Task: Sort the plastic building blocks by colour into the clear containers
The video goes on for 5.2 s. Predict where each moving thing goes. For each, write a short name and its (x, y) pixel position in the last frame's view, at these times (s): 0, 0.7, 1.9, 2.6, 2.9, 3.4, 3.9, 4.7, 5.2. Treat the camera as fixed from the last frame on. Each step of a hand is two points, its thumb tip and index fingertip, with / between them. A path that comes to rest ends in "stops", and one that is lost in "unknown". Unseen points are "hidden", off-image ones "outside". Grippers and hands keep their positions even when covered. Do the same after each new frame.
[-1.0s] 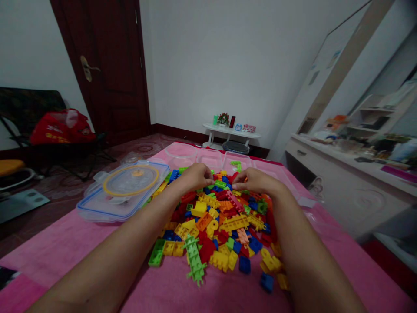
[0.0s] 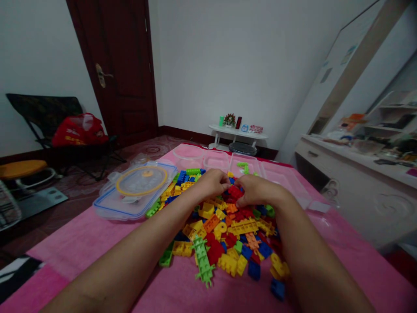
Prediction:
red building blocks (first handful): (235, 192) (240, 176) (225, 163) (220, 152) (218, 156) (213, 163) stops
green building blocks (second handful): hidden hidden hidden hidden hidden (227, 184) (226, 182) (223, 170) (235, 162)
left hand: (227, 186)/(228, 188) (229, 186)/(234, 177) (221, 160)/(228, 168) (224, 147)/(222, 149) (224, 164)/(225, 165) (206, 177)/(213, 175) (203, 189)/(208, 182) (219, 168)/(217, 171) unknown
right hand: (242, 204)/(242, 197) (238, 183)/(247, 183) (225, 168)/(229, 159) (241, 166)/(239, 166) (232, 180)/(227, 176) (227, 193)/(223, 182) (226, 189)/(224, 184) (220, 178)/(220, 162) (229, 170)/(232, 167)

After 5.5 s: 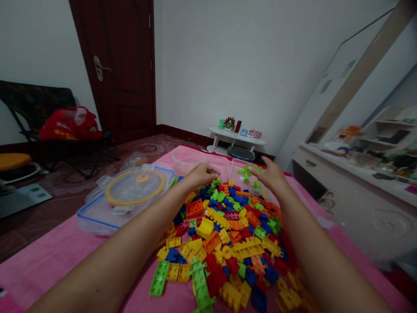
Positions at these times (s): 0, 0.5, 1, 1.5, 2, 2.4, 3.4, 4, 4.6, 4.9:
small blue building blocks: hidden hidden hidden (239, 195) (236, 200) (233, 202) (246, 187) (232, 180) (211, 151) (224, 173)
left hand: (220, 178)/(221, 176) (230, 194)/(238, 188) (230, 200)/(230, 199) (226, 198)/(235, 197) (218, 207)/(226, 202) (214, 205)/(218, 200) (221, 189)/(224, 186) (235, 174)/(236, 178) (212, 149)/(214, 150) (248, 180)/(251, 179)
right hand: (248, 168)/(257, 160) (240, 202)/(239, 197) (240, 207)/(238, 198) (239, 201)/(238, 186) (234, 208)/(230, 202) (231, 209)/(228, 200) (236, 189)/(236, 187) (233, 185)/(233, 181) (263, 170)/(263, 165) (335, 152)/(327, 151)

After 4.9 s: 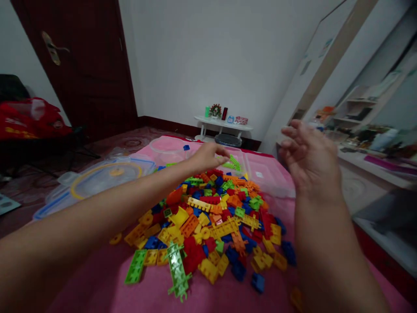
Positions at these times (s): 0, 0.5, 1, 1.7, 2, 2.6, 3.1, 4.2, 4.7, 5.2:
yellow building blocks: hidden hidden hidden hidden hidden (211, 191) (219, 174) hidden (265, 169) (265, 169)
long orange block: hidden hidden hidden hidden hidden hidden hidden (242, 187) (239, 186) (297, 194)
left hand: (226, 162)/(229, 161) outside/(306, 287) (285, 272)/(284, 258) (209, 179)/(210, 176) (202, 163)/(203, 164) (209, 157)/(209, 159) (199, 182)/(203, 173) (205, 181)/(205, 174) stops
right hand: (300, 123)/(294, 124) (397, 121)/(393, 119) (388, 118)/(385, 116) (301, 124)/(295, 125) (188, 197)/(182, 188) (212, 196)/(209, 191) (219, 178)/(212, 162) (244, 168)/(244, 163) (242, 190)/(237, 180) (290, 181)/(290, 178)

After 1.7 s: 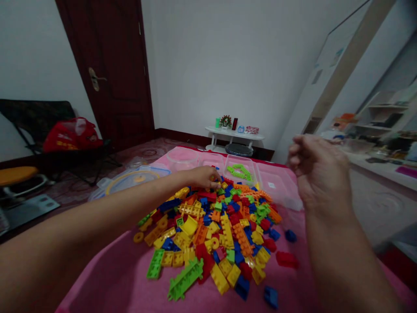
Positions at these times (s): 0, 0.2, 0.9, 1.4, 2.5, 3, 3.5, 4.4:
yellow building blocks: hidden hidden (222, 199) (229, 183) hidden (276, 179) stops
long orange block: hidden hidden hidden hidden (253, 197) (249, 195) (309, 206) (312, 223)
left hand: (220, 187)/(220, 185) (213, 173)/(213, 174) (220, 167)/(219, 168) (210, 190)/(214, 182) (216, 189)/(216, 183) (214, 190)/(220, 182) (214, 190)/(218, 184) (220, 188)/(223, 182)
right hand: (302, 139)/(296, 140) (202, 202)/(196, 194) (222, 204)/(219, 199) (229, 187)/(222, 172) (253, 178)/(254, 173) (252, 200)/(247, 189) (303, 192)/(303, 188) (303, 193)/(297, 184)

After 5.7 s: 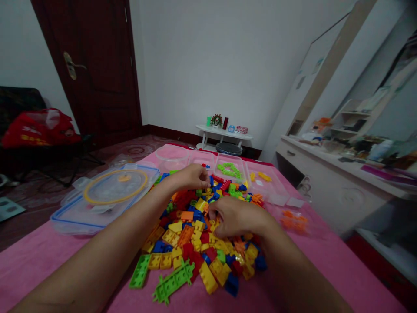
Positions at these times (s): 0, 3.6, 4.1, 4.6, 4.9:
orange building blocks: hidden (269, 196) (293, 182) (281, 215) (281, 215)
red building blocks (second handful): hidden hidden (212, 167) (191, 160) (192, 161)
left hand: (207, 186)/(206, 187) (227, 203)/(228, 201) (215, 166)/(209, 168) (193, 155)/(196, 155) (196, 155)/(197, 156)
right hand: (222, 232)/(218, 223) (266, 193)/(263, 186) (292, 177)/(301, 178) unknown

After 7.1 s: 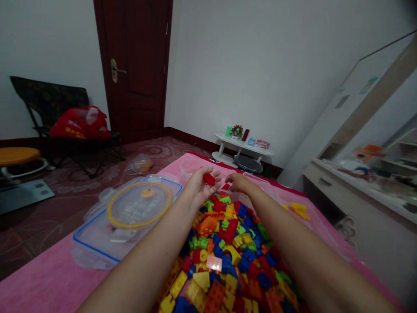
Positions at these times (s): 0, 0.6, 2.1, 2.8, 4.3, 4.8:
red building blocks (third handful): (209, 179) (204, 177) (237, 192) (267, 199) (267, 199) hidden
blue studded block: hidden hidden hidden hidden (247, 200) (236, 183)
left hand: (214, 171)/(214, 169) (210, 169)/(209, 167) (235, 197)/(235, 196) (246, 228)/(233, 225) (250, 191)/(249, 200) (241, 175)/(239, 177)
right hand: (230, 189)/(227, 182) (219, 188)/(217, 185) (258, 211)/(247, 196) (263, 233)/(257, 224) (266, 211)/(266, 198) (259, 210)/(255, 201)

